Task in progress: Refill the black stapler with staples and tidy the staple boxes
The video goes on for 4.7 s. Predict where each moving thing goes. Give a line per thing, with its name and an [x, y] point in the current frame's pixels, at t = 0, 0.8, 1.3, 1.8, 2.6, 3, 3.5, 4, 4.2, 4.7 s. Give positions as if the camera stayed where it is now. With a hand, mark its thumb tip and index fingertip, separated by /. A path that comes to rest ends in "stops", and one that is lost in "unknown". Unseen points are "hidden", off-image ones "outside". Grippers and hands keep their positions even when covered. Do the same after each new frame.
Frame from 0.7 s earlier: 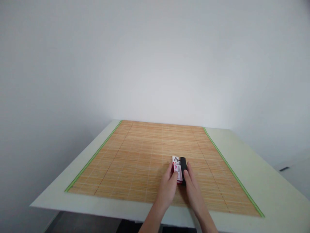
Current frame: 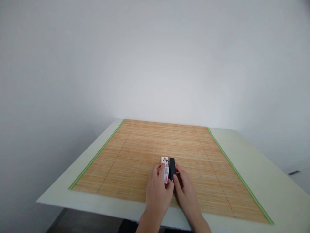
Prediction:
black stapler: [172, 169] [172, 172] [173, 172] [177, 174] [165, 171] [167, 171] [177, 172] stops
red and white staple box: hidden [163, 178] [163, 178] [163, 178] [163, 190] [163, 190] [163, 190] [166, 189] [168, 188] [168, 188]
red and white staple box: [166, 167] [147, 161] stops
red and white staple box: [166, 175] [143, 168] [137, 176] stops
left hand: [168, 180]/[166, 164] [146, 167]/[147, 159] [156, 179]/[160, 171] [163, 182]/[165, 171] [166, 190]/[167, 177] [165, 188]/[165, 174] [164, 190]/[164, 177] [161, 196]/[164, 185] [164, 196]/[167, 182] [163, 194]/[168, 179]
right hand: [176, 177]/[177, 164] [175, 177]/[177, 165] [172, 179]/[177, 165] [178, 179]/[178, 172] [162, 171]/[162, 164] [169, 164]/[169, 162] [200, 171]/[196, 168] [183, 188]/[177, 190] [181, 189]/[175, 193] [183, 187]/[175, 192]

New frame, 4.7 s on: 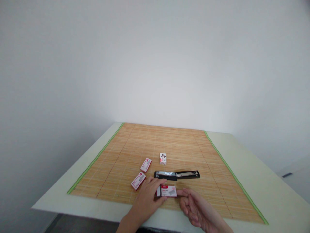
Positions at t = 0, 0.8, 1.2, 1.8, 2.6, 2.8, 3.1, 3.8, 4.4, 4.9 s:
red and white staple box: [168, 191] [167, 191] [166, 190] [165, 191] [163, 191] [164, 192] [162, 191] [160, 192] stops
left hand: [163, 198]/[168, 182] [157, 197]/[158, 182] [160, 192]/[159, 177] [161, 194]/[159, 177] [163, 198]/[159, 177] [161, 200]/[158, 178] [156, 200]/[160, 189] [158, 199]/[159, 192] [155, 199]/[158, 191] [155, 199]/[158, 190]
right hand: [183, 189]/[175, 195] [172, 195]/[169, 184] [167, 175]/[164, 177] [165, 172]/[163, 177] [160, 172]/[160, 174] [163, 178]/[163, 180] [166, 191]/[164, 192] [160, 195]/[156, 196] [163, 194]/[160, 196] [164, 192]/[161, 194]

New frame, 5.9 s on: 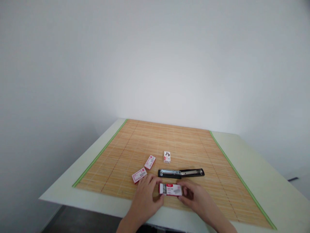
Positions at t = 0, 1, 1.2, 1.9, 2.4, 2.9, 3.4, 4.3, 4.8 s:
black stapler: [181, 173] [181, 173] [181, 174] [165, 171] [178, 175] [182, 177] [183, 177] [184, 172] [184, 172]
red and white staple box: [172, 189] [167, 188] [167, 188] [167, 188] [170, 188] [149, 187] [152, 183] [151, 186] [151, 186]
red and white staple box: [139, 175] [139, 175] [139, 175] [139, 175] [139, 175] [139, 174] [147, 177] [142, 181] [142, 181]
left hand: [159, 195]/[162, 185] [165, 195]/[164, 180] [166, 195]/[165, 177] [165, 193]/[166, 177] [165, 199]/[173, 185] [148, 191]/[150, 179] [155, 181]/[151, 167] [149, 169]/[149, 163] [146, 168]/[147, 165]
right hand: [183, 197]/[178, 187] [199, 188]/[200, 182] [204, 179]/[202, 168] [166, 173]/[166, 174] [181, 179]/[179, 172] [181, 180]/[181, 176] [181, 181]/[181, 177] [169, 176]/[165, 166] [156, 169]/[151, 162]

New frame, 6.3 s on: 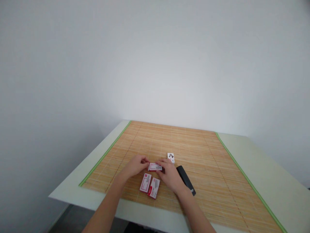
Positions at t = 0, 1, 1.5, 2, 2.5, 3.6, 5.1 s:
black stapler: [186, 180] [184, 177] [185, 181] [186, 180] [185, 180] [166, 182] [140, 170]
red and white staple box: [154, 188] [154, 188] [154, 188] [154, 188] [155, 193] [137, 172] [133, 176]
red and white staple box: [155, 167] [154, 166] [150, 167] [148, 168] hidden [137, 156] [133, 156]
small white box with black print: [170, 158] [170, 158] [170, 158] [167, 160] [159, 169] [142, 161] [137, 160]
left hand: [150, 164]/[150, 165] [154, 170]/[150, 168] [154, 166]/[148, 165] [170, 161]/[169, 157] [161, 174]/[160, 164] [142, 166]/[142, 155] [134, 162]/[136, 156]
right hand: [159, 171]/[154, 164] [182, 173]/[180, 162] [186, 182]/[184, 177] [186, 181]/[184, 177] [186, 181]/[184, 178] [169, 198]/[167, 187] [136, 185]/[142, 169]

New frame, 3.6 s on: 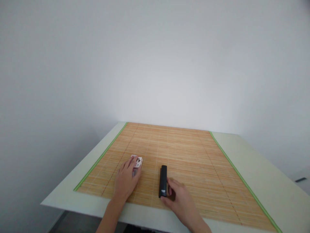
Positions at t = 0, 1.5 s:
black stapler: [163, 181] [137, 171]
red and white staple box: [134, 173] [130, 178]
left hand: [139, 167]/[138, 156] [131, 164]/[133, 157]
right hand: [166, 197]/[163, 187] [133, 186]/[139, 170]

